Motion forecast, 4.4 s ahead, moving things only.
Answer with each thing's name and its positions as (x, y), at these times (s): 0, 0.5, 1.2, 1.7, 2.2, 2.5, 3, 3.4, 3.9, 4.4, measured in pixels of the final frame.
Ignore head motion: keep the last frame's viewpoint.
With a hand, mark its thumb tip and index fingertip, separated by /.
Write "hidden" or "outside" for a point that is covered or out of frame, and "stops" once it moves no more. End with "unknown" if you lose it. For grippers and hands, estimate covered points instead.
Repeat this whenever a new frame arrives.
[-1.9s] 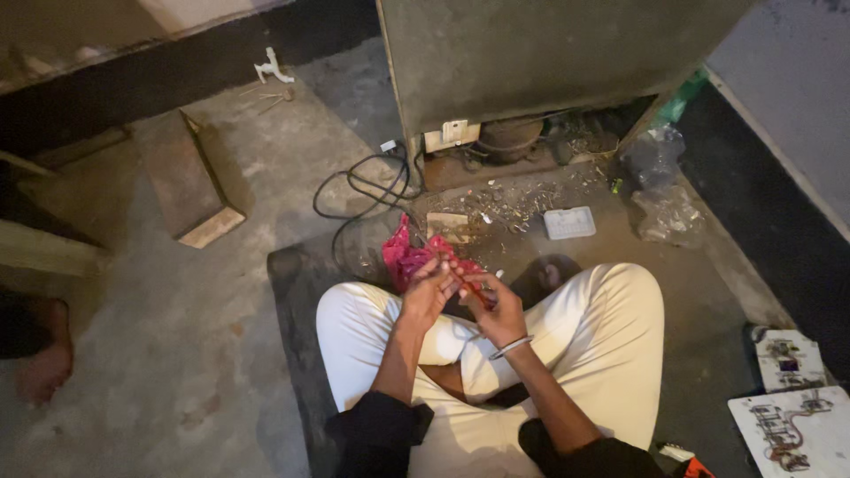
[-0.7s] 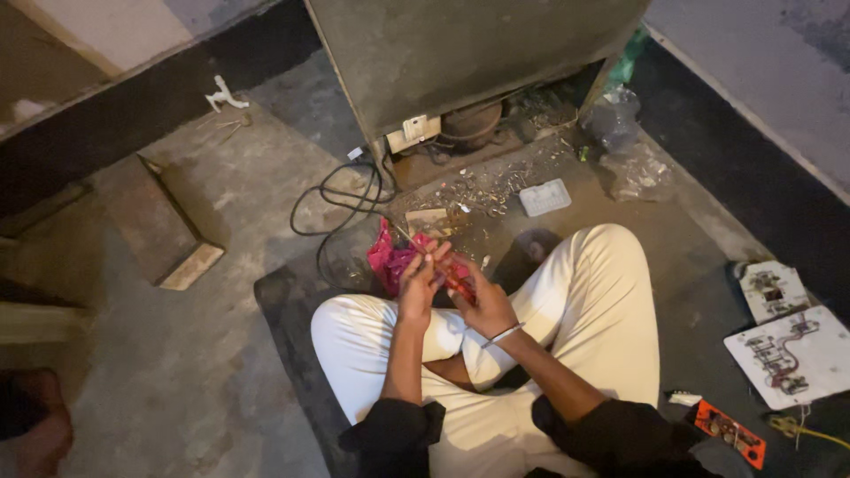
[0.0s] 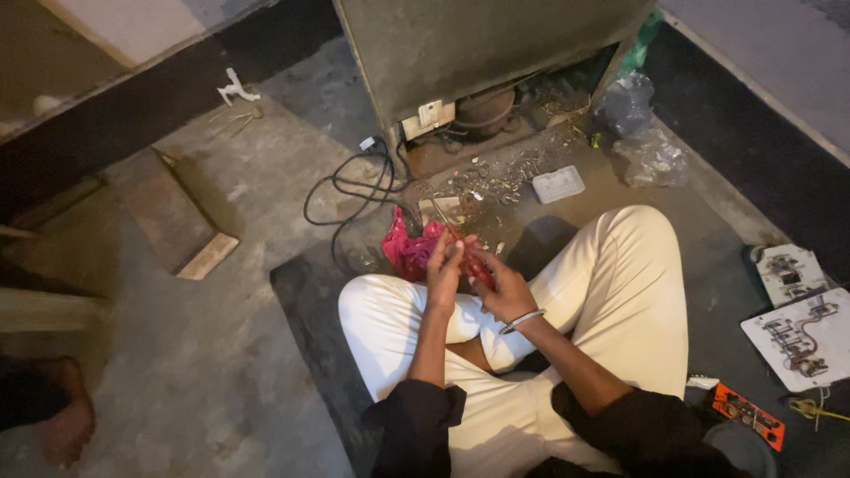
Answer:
red-handled screwdriver: (466, 251) (470, 253) (508, 222) (507, 226) (506, 231) (503, 233) (486, 239) (480, 234) (477, 242) (474, 239)
left hand: (458, 243)/(450, 223) (456, 242)/(465, 238) (455, 240)/(465, 218) (443, 244)/(454, 220) (446, 251)/(462, 225) (447, 254)/(462, 227) (454, 247)/(466, 229) (452, 223)/(433, 206) (451, 225)/(449, 221) (450, 230)/(449, 223)
right hand: (472, 282)/(472, 253) (473, 267)/(473, 260) (526, 236)/(527, 214) (525, 237)/(524, 214) (523, 241)/(519, 220) (518, 241)/(514, 221) (499, 248)/(498, 231) (495, 250)/(497, 229) (491, 259)/(495, 242) (490, 258)/(497, 240)

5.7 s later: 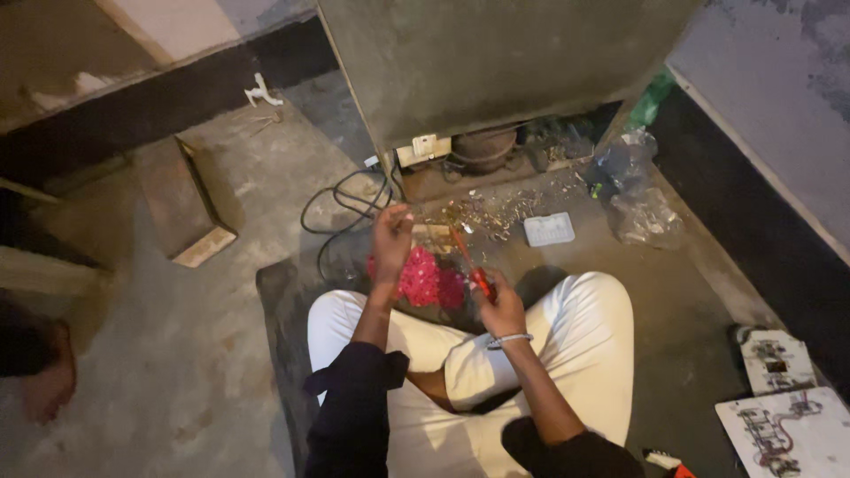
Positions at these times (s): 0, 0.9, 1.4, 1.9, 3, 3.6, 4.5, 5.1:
red-handled screwdriver: (471, 264) (473, 261) (451, 208) (446, 182) (435, 186) (430, 185) (441, 189) (482, 192)
left hand: (411, 216)/(405, 207) (346, 123)/(367, 122) (359, 130)/(373, 125) (344, 124)/(371, 127) (346, 120)/(371, 117) (362, 135)/(373, 126) stops
right hand: (475, 289)/(482, 272) (475, 281)/(482, 264) (457, 219)/(464, 207) (445, 185)/(448, 175) (439, 201)/(440, 194) (433, 196)/(433, 189) (447, 201)/(449, 186) (486, 195)/(496, 189)

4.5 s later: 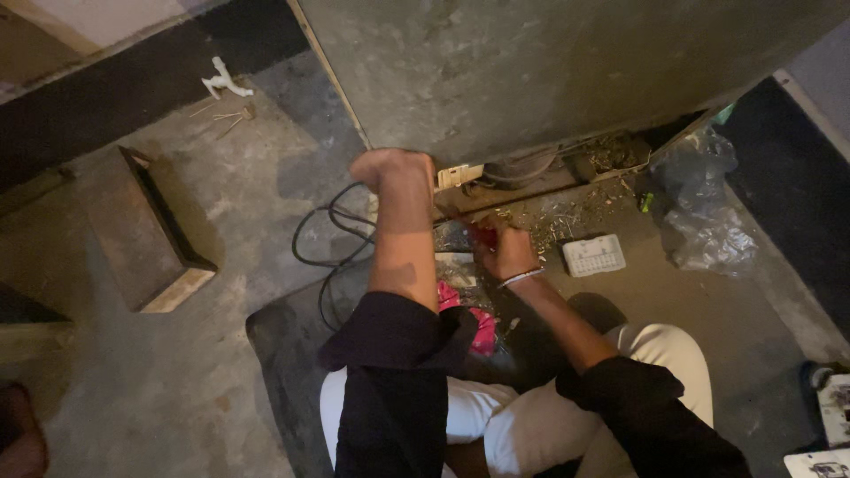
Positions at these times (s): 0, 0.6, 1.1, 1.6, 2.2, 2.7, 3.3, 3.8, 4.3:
red-handled screwdriver: (471, 228) (525, 233) (535, 220) (563, 215) (563, 217) (559, 215) stops
left hand: (367, 165)/(386, 149) (363, 162)/(380, 147) (356, 153)/(370, 130) (354, 145)/(367, 116) (359, 150)/(372, 126) (353, 150)/(368, 121) (354, 149)/(367, 115) (352, 146)/(365, 118) (357, 147)/(375, 120)
right hand: (480, 244)/(482, 224) (531, 239)/(544, 230) (544, 234)/(559, 221) (568, 227)/(582, 220) (555, 233)/(570, 216) (550, 231)/(564, 214) stops

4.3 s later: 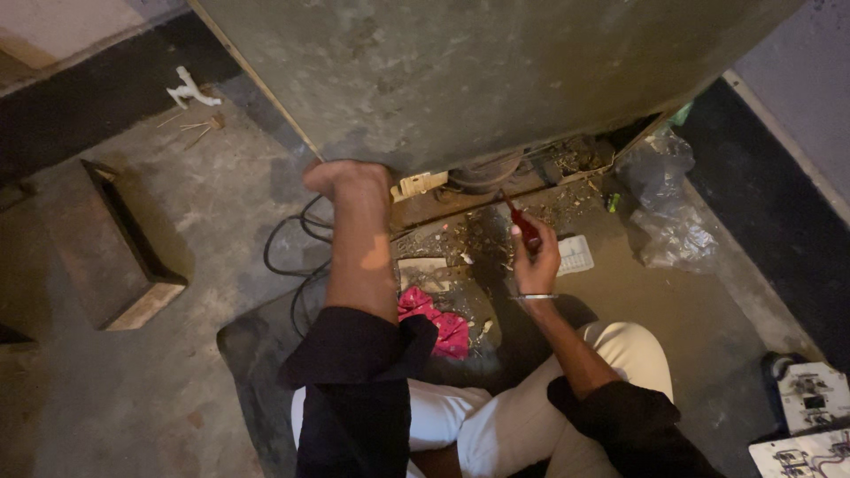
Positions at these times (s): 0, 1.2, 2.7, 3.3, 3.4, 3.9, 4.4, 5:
red-handled screwdriver: (517, 216) (480, 221) (473, 225) (493, 200) (495, 201) (508, 203) (496, 208) (498, 208)
right hand: (515, 230)/(526, 216) (486, 243)/(494, 222) (488, 238)/(504, 224) (500, 206)/(515, 191) (499, 205)/(511, 201) (522, 206)/(559, 200) (512, 210)/(547, 197) (510, 210)/(535, 196)

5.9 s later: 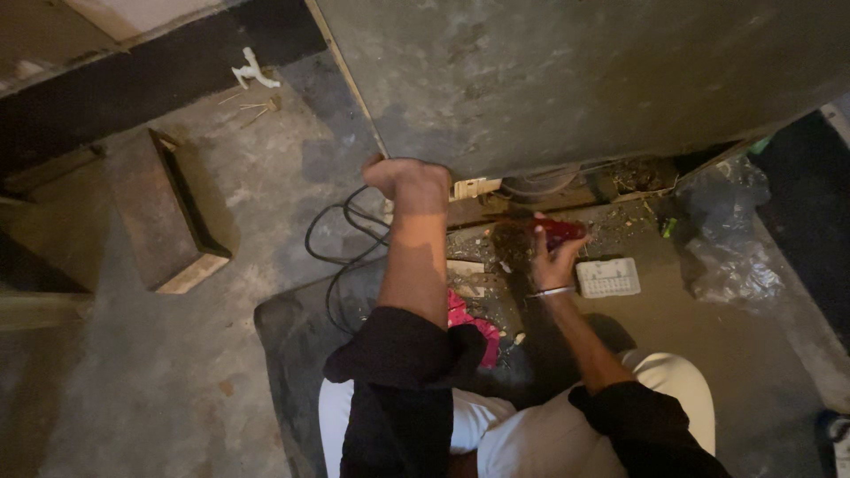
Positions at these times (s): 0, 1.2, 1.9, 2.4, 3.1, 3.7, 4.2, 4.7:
red-handled screwdriver: (534, 226) (512, 224) (514, 226) (517, 218) (498, 229) (494, 231) (488, 230) (486, 232)
right hand: (540, 226)/(571, 218) (517, 234)/(531, 224) (523, 232)/(534, 220) (526, 226)/(553, 210) (507, 244)/(509, 232) (508, 251)/(508, 232) (501, 254)/(498, 234) (501, 246)/(495, 230)

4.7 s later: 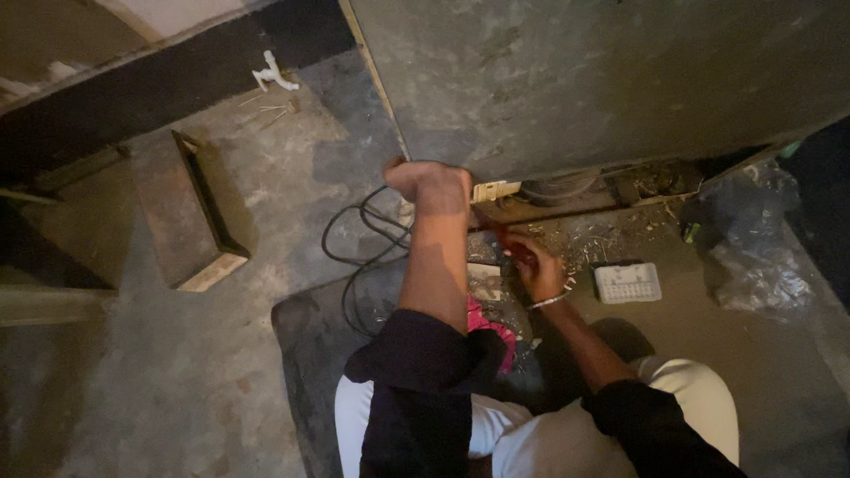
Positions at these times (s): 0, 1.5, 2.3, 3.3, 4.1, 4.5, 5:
right hand: (518, 250)/(512, 234) (504, 254)/(503, 238) (503, 247)/(512, 241) (513, 257)/(532, 252) (512, 239)/(516, 227) (505, 243)/(511, 236) (506, 236)/(516, 231)

